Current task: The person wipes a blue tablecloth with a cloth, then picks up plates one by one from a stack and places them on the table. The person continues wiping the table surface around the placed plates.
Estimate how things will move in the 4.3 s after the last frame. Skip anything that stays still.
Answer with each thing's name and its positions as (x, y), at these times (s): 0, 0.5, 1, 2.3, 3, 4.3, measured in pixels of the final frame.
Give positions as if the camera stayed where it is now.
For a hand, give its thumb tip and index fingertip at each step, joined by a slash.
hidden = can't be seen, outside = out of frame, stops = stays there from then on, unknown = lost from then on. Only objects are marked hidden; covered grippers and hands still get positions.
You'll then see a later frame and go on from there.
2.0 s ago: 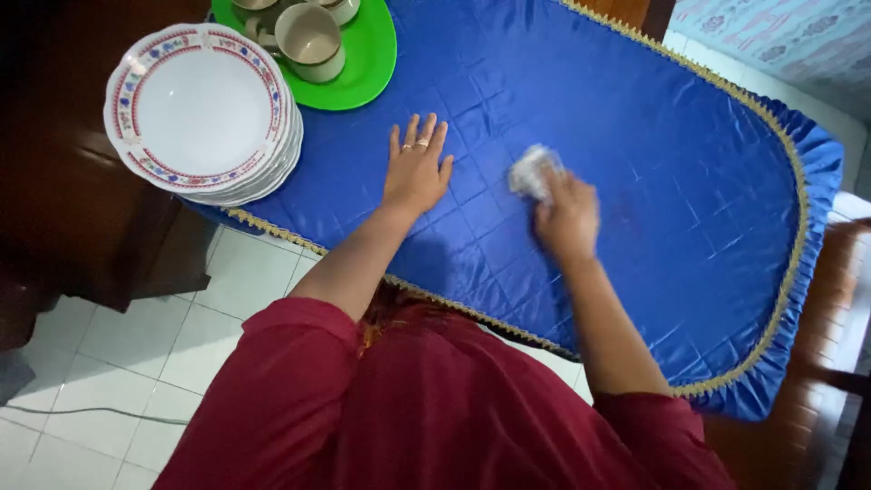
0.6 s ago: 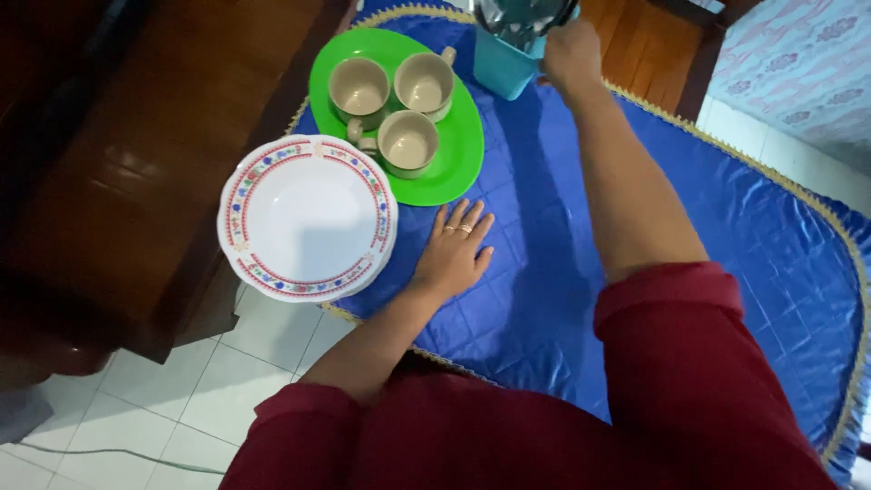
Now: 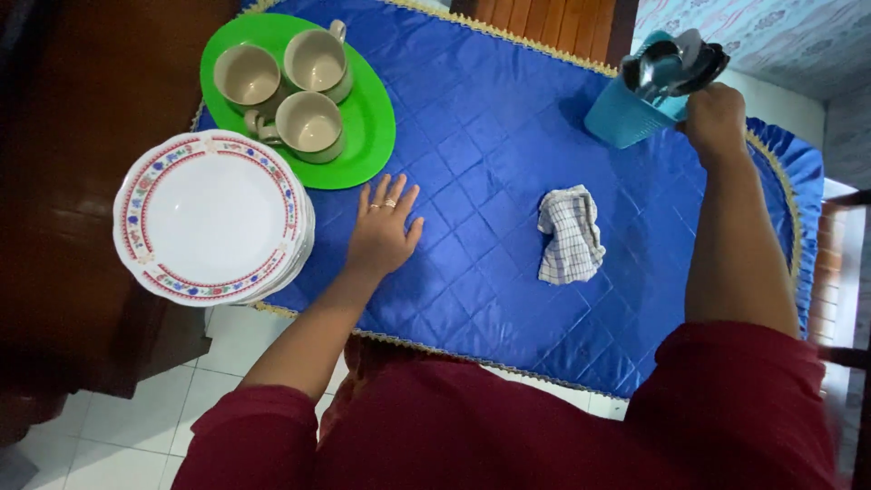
white checkered cloth: (570, 235) (570, 235) (555, 221) (452, 118) (493, 85) (563, 200)
teal cutlery holder with spoons: (648, 95) (656, 108) (646, 120) stops
green oval tray with three mugs: (298, 101) (298, 101) (298, 101) (298, 101) (298, 101) (406, 115)
left hand: (419, 218)/(415, 188) (419, 221)/(415, 188) (428, 208)/(426, 183) (450, 186)/(432, 147) (448, 188)/(435, 152) (382, 177)/(366, 162)
right hand: (694, 105)/(682, 115) (709, 109)/(696, 119) (547, 253)/(545, 207) (480, 151)/(451, 116) (510, 106)/(492, 77) (473, 166)/(472, 151)

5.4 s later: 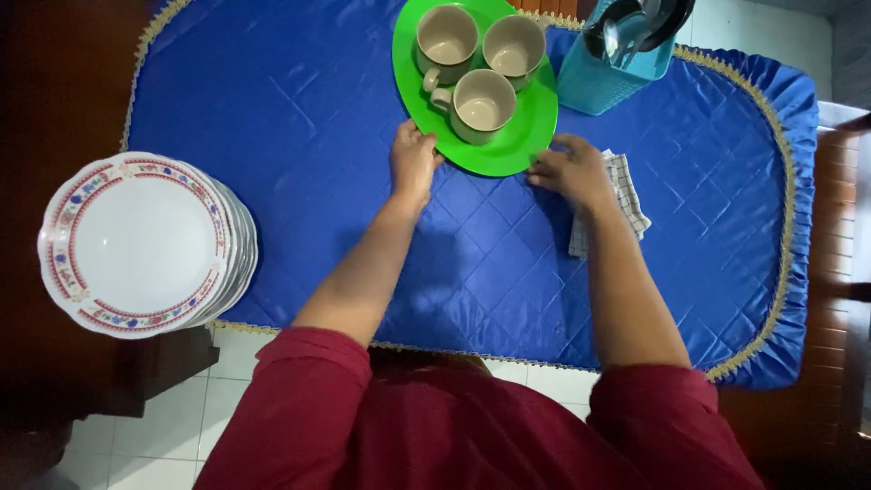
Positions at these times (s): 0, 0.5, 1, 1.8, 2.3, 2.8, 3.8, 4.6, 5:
white checkered cloth: (616, 201) (497, 217) (584, 171) (493, 243) (467, 230) (530, 230) (592, 266) (493, 222) (575, 225)
left hand: (437, 133)/(424, 118) (452, 193)/(438, 151) (446, 197)/(425, 162) (441, 198)/(421, 163) (392, 218)/(374, 182) (371, 237)/(356, 197) (367, 241)/(353, 201) (366, 237)/(353, 200) (395, 213)/(380, 185)
right hand: (534, 160)/(547, 139) (511, 252)/(494, 219) (583, 194)/(592, 161) (513, 261)/(493, 233) (483, 263)/(470, 234) (525, 248)/(541, 220) (595, 281)/(612, 256) (498, 249)/(498, 217) (574, 243)/(589, 214)

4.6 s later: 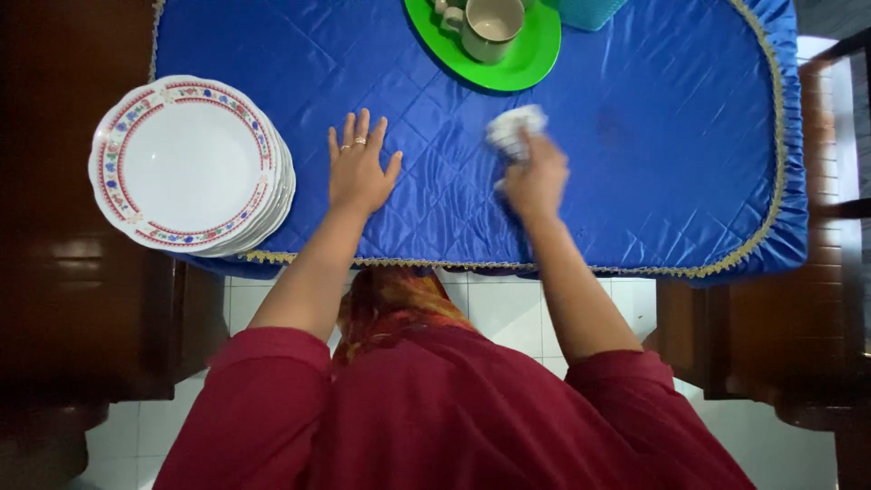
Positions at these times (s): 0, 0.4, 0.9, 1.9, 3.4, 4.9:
white checkered cloth: (516, 135) (593, 131) (617, 146) (519, 141) (618, 51) outside
left hand: (400, 154)/(383, 121) (421, 137)/(405, 110) (442, 118)/(437, 81) (444, 116)/(440, 80) (447, 99)/(433, 74) (452, 92)/(436, 69)
right hand: (521, 164)/(520, 129) (592, 150)/(605, 118) (614, 162)/(632, 133) (538, 166)/(533, 138) (625, 91)/(617, 52) (766, 28)/outside

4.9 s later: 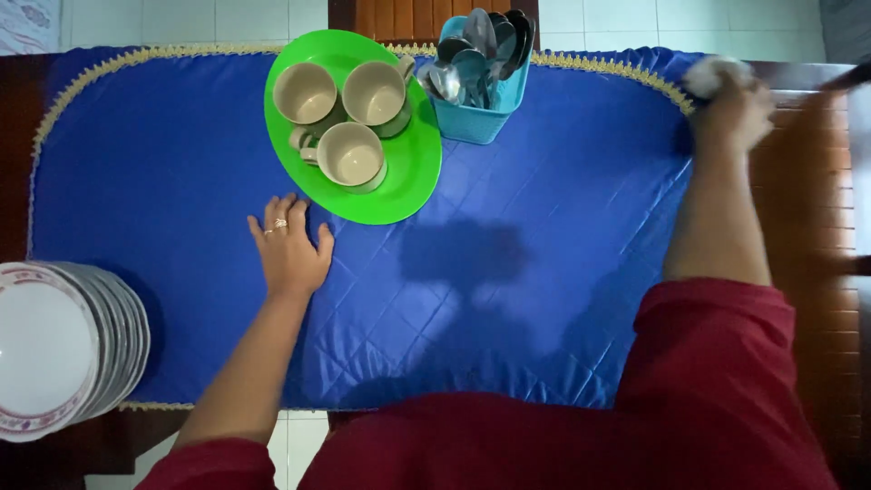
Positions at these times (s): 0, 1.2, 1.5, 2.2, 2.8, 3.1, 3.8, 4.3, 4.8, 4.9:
white checkered cloth: (714, 79) (679, 121) (516, 187) (461, 269) (463, 316) (634, 318) (609, 351) (643, 366) (687, 372) (745, 371)
left hand: (322, 228)/(304, 205) (323, 228)/(305, 204) (323, 228)/(305, 205) (322, 226)/(303, 202) (405, 279)/(413, 255) (446, 279)/(446, 244) (445, 278)/(447, 242) (494, 288)/(499, 246) (550, 290)/(549, 245) (551, 291)/(549, 246)
right hand: (702, 118)/(726, 75) (688, 144)/(676, 118) (540, 210)/(519, 186) (486, 286)/(464, 266) (489, 329)/(464, 307) (625, 343)/(631, 309) (608, 380)/(616, 346) (646, 389)/(645, 360) (697, 386)/(683, 367) (747, 389)/(740, 363)

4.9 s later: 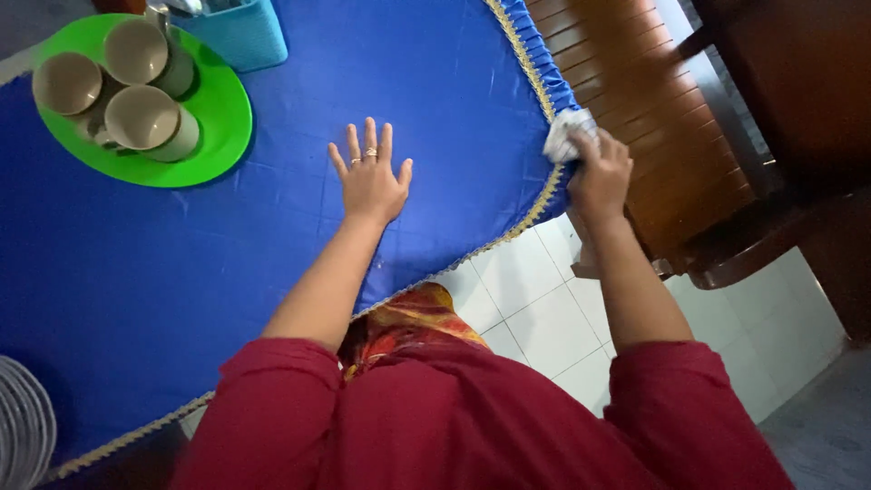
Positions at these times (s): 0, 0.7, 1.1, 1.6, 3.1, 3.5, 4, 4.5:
white checkered cloth: (569, 136) (573, 84) (484, 109) (392, 139) (215, 269) stops
white plate with red patterned rim: outside outside outside outside outside outside outside (161, 210)
left hand: (408, 164)/(386, 126) (409, 163)/(386, 126) (410, 163)/(388, 127) (361, 165)/(351, 147) outside outside outside (127, 252)/(96, 226)
right hand: (586, 155)/(569, 136) (587, 108)/(575, 80) (513, 123)/(486, 109) (431, 160)/(395, 138) outside outside outside (230, 192)/(217, 145)

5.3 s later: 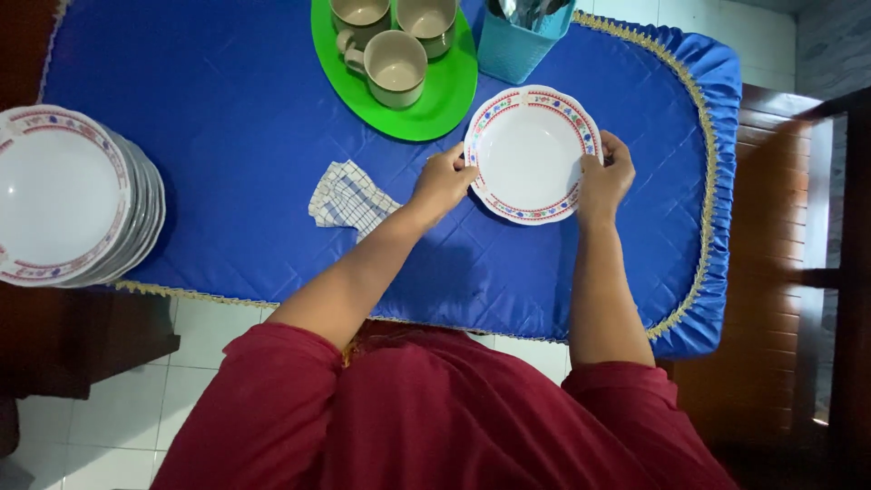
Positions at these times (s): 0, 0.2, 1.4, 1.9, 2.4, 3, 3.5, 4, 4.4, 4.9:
white plate with red patterned rim: (45, 195) (45, 195) (45, 195) (47, 199) (40, 200) (33, 202) (41, 200) (23, 203) (56, 183) (175, 159)
left hand: (474, 172)/(463, 145) (479, 170)/(467, 141) outside outside outside outside outside outside outside (75, 147)/(81, 128)
right hand: (585, 162)/(597, 133) (584, 157)/(595, 129) (145, 190)/(139, 153) (118, 184)/(120, 143) (118, 182)/(105, 146) (91, 186)/(90, 148) (81, 194)/(89, 153) (59, 197)/(72, 149) (115, 176)/(128, 127) (254, 153)/(263, 112)

